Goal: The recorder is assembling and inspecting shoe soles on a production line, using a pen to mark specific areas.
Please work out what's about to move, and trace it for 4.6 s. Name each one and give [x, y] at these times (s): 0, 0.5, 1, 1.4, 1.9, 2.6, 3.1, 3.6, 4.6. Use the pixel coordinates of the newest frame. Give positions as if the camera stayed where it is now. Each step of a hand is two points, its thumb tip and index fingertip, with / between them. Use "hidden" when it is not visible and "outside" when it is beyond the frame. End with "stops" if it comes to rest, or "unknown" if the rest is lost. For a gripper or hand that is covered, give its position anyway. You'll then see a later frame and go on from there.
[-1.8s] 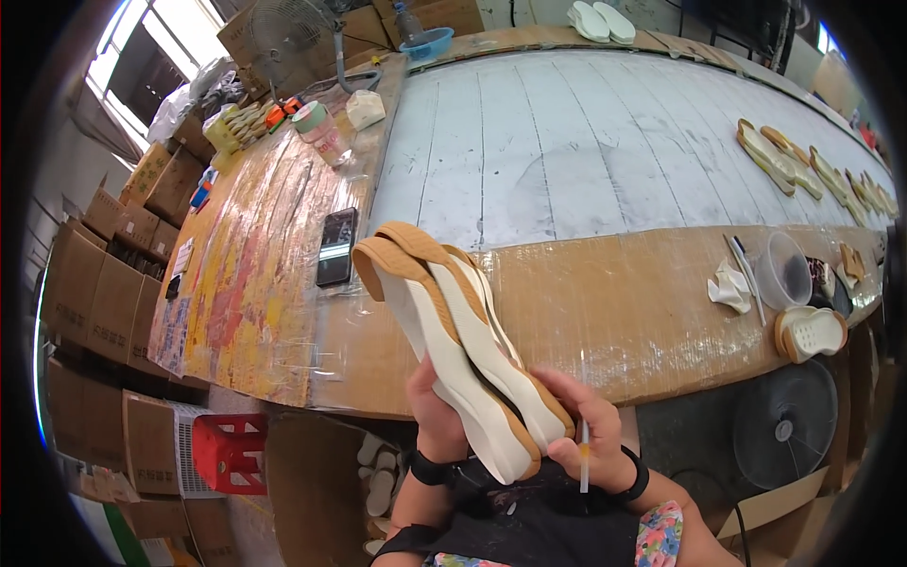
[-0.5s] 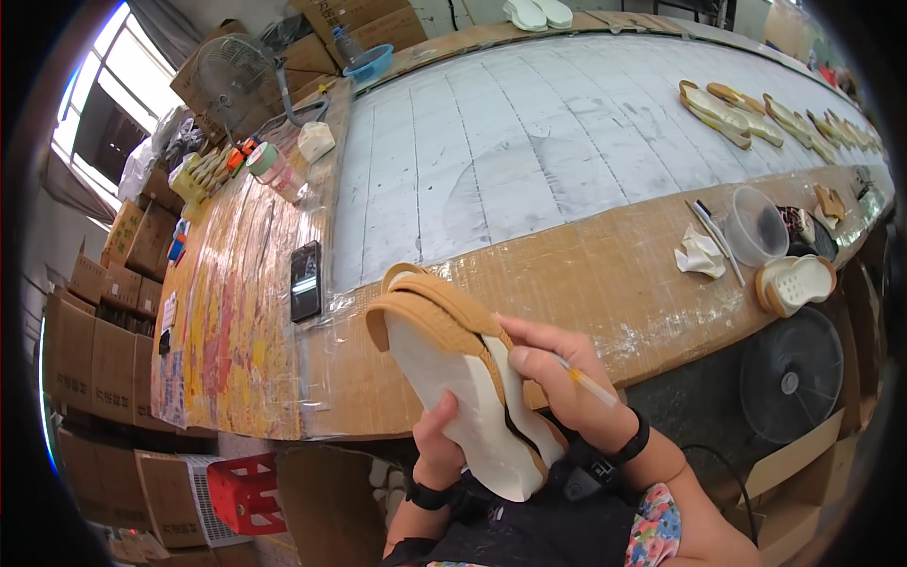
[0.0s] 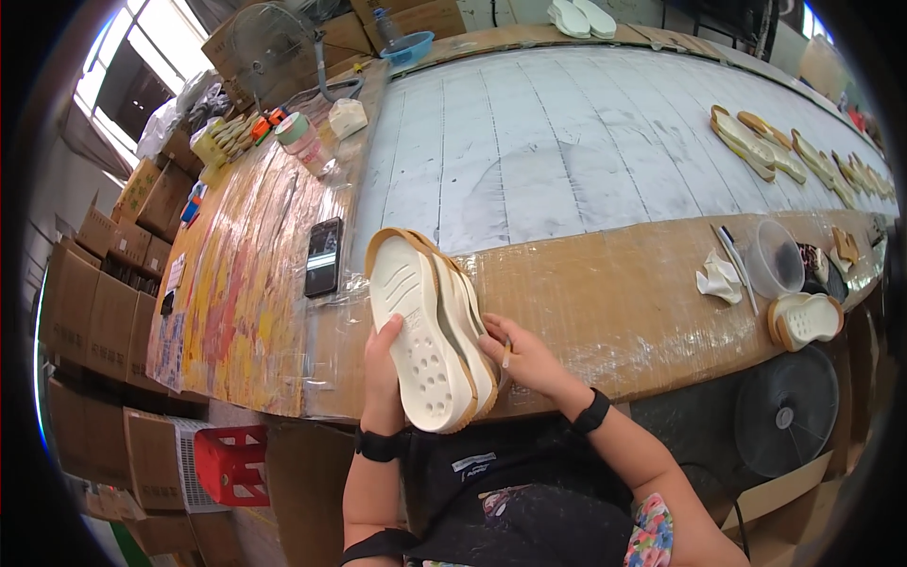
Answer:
stack of white and tan shoe soles: [429, 330] [433, 360] [427, 376] [315, 417] [324, 533] hidden hidden hidden hidden
thin white and yellow marking pen: [505, 361] [500, 381] [488, 399] [523, 354] [562, 298] [613, 217] stops
left hand: [398, 318]/[410, 304] [396, 365]/[424, 348] [363, 437]/[366, 402] [321, 542]/[290, 528] [283, 402]/[285, 393] [469, 339]/[468, 336] [472, 341]/[473, 343] [458, 341]/[467, 344] [448, 334]/[459, 336]
right hand: [484, 340]/[486, 317] [467, 383]/[467, 330] [467, 423]/[452, 337] [431, 396]/[409, 320] [506, 282]/[492, 271] [609, 214]/[611, 210] stops

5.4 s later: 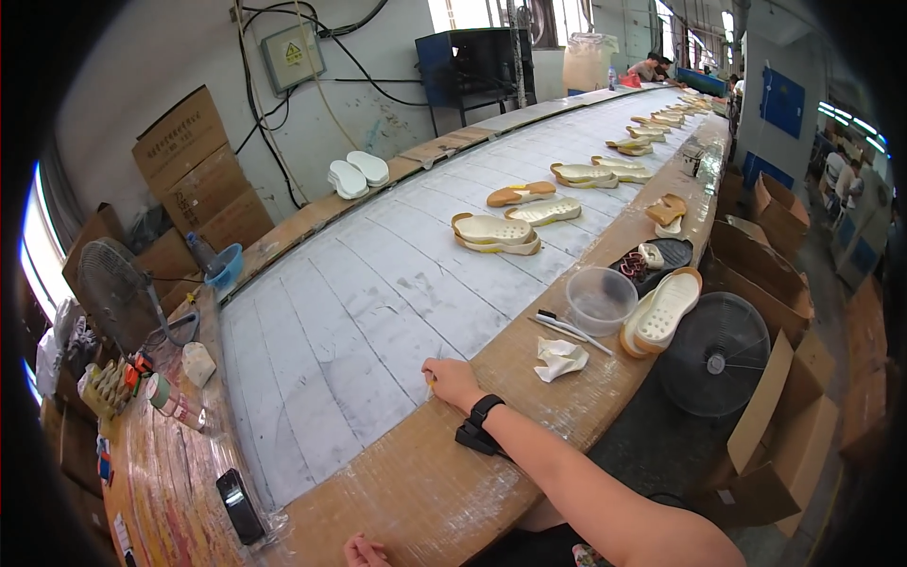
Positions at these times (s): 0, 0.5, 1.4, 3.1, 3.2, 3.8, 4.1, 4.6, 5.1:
thin white and yellow marking pen: [431, 376] [432, 376] [436, 378] [444, 375] [444, 376] [445, 366] [455, 338] hidden hidden
pair of white and tan soles with yellow accents: [496, 234] [496, 234] [496, 234] [496, 234] [496, 234] [496, 234] [496, 234] [462, 251] [457, 256]
left hand: [358, 539]/[375, 545] [360, 541]/[375, 543] [366, 542]/[384, 543] [370, 546]/[385, 544] [370, 545]/[386, 544] [378, 542]/[399, 551] [392, 539]/[413, 551] [417, 545]/[421, 552] [425, 537]/[425, 542]
right hand: [432, 377]/[426, 371] [435, 376]/[428, 371] [436, 375]/[430, 371] [444, 368]/[439, 365] [446, 369]/[439, 365] [445, 362]/[443, 357] [450, 332]/[447, 334] [512, 244]/[520, 234] [494, 259]/[499, 255]

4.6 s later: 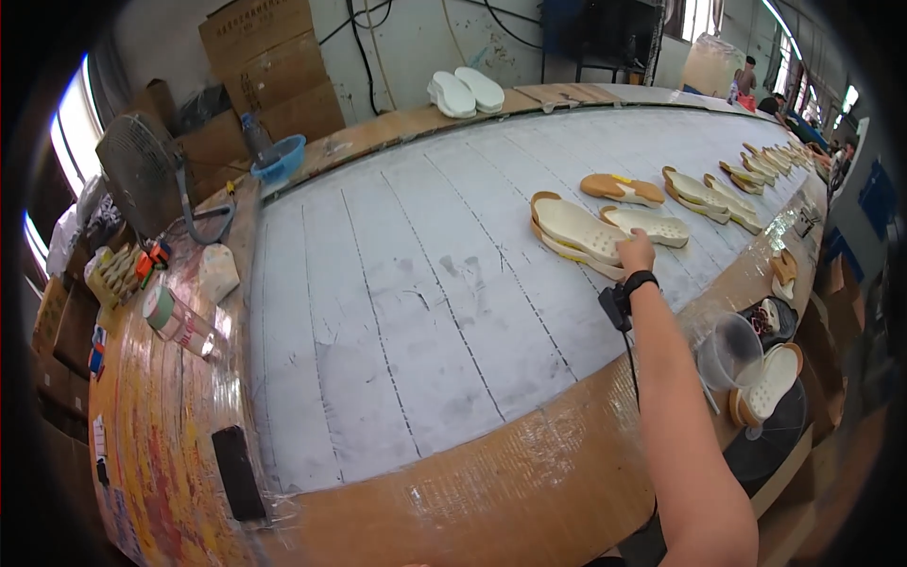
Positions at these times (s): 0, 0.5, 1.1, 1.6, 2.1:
pair of white and tan soles with yellow accents: [578, 235] [579, 246] outside hidden hidden
left hand: [426, 565]/outside [439, 561]/[435, 562] [458, 536]/[424, 493] outside/[444, 561] outside/[433, 537]
right hand: [622, 240]/[633, 231] [602, 252]/[606, 247] [543, 540]/[509, 501] outside/[517, 540] outside/[544, 546]

